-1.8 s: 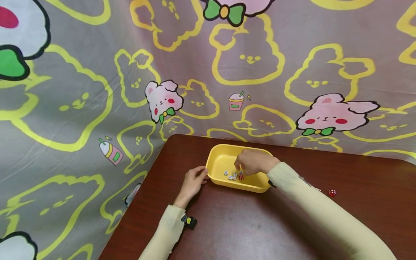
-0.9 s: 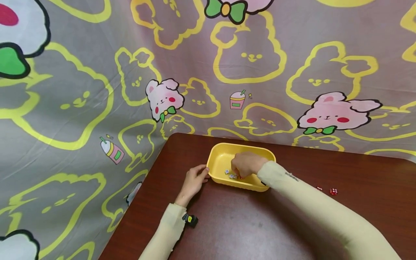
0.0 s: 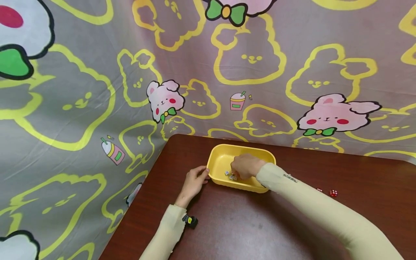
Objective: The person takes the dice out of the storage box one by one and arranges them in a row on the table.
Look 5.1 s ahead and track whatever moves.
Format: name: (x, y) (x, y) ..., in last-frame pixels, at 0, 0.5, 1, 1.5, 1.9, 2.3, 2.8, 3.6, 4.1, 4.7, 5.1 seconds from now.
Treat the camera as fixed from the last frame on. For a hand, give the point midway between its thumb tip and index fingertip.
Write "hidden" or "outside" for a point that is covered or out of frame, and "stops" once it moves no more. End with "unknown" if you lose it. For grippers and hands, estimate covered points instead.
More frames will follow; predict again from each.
red die: (239, 175) (238, 173) (242, 170) (247, 169) (251, 168) (259, 168) (270, 168) (288, 172) (302, 178) (320, 183) (331, 187)
right hand: (243, 175) (244, 175) (245, 173) (249, 172) (250, 172) (259, 172) (269, 172) (289, 177) (302, 182) (320, 188) (330, 189)

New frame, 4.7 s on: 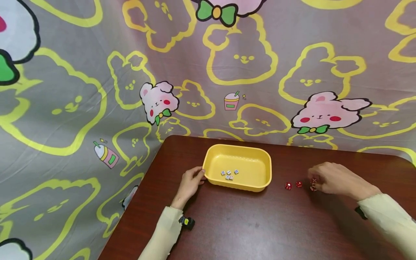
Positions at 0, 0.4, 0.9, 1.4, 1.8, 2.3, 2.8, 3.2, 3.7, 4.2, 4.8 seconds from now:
red die: (314, 181) (325, 184) (340, 188) (347, 191) stops
right hand: (315, 185) (324, 186) (340, 191) (348, 194) (350, 195) (350, 195) (349, 194) (340, 188) (325, 184) (310, 179) (293, 176)

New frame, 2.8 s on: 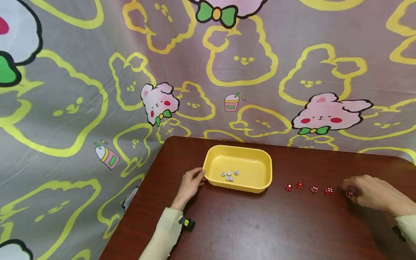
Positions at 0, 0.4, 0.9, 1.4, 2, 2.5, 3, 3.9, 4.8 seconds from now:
right hand: (350, 196) (341, 189) (326, 185) (311, 181) (294, 177) (280, 173) (269, 171) (253, 168) (243, 166)

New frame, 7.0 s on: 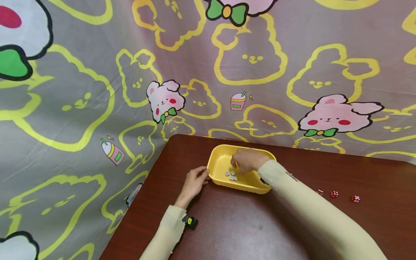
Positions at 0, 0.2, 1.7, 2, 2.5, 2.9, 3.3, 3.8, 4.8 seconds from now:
white die: hidden hidden hidden hidden hidden hidden (244, 167) (250, 167) (276, 171)
right hand: (239, 171) (241, 172) (244, 171) (244, 171) (245, 170) (244, 169) (246, 168) (251, 169) (277, 174)

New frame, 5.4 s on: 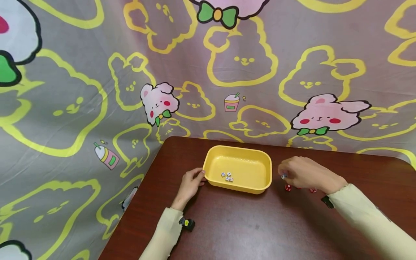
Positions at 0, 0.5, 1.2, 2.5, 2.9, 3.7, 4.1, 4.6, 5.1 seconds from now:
white die: (284, 176) (291, 186) (293, 196) (293, 201) (293, 201) (293, 201) (293, 201) (293, 201) hidden
right hand: (284, 181) (290, 189) (294, 198) (295, 202) (290, 189) (258, 173) (244, 168) (233, 166) (228, 167)

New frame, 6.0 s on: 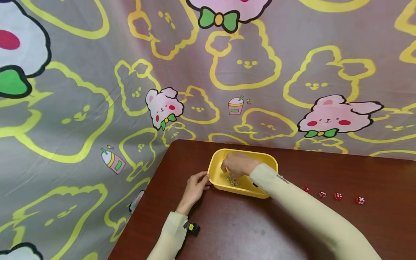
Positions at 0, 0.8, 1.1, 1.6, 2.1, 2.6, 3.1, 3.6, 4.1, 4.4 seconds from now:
white die: (229, 178) hidden hidden hidden (229, 172) (234, 173) (238, 175) (243, 176) (249, 177) (254, 176)
right hand: (229, 175) (231, 178) (230, 178) (231, 175) (232, 175) (234, 178) (239, 179) (245, 180) (250, 181) (253, 179)

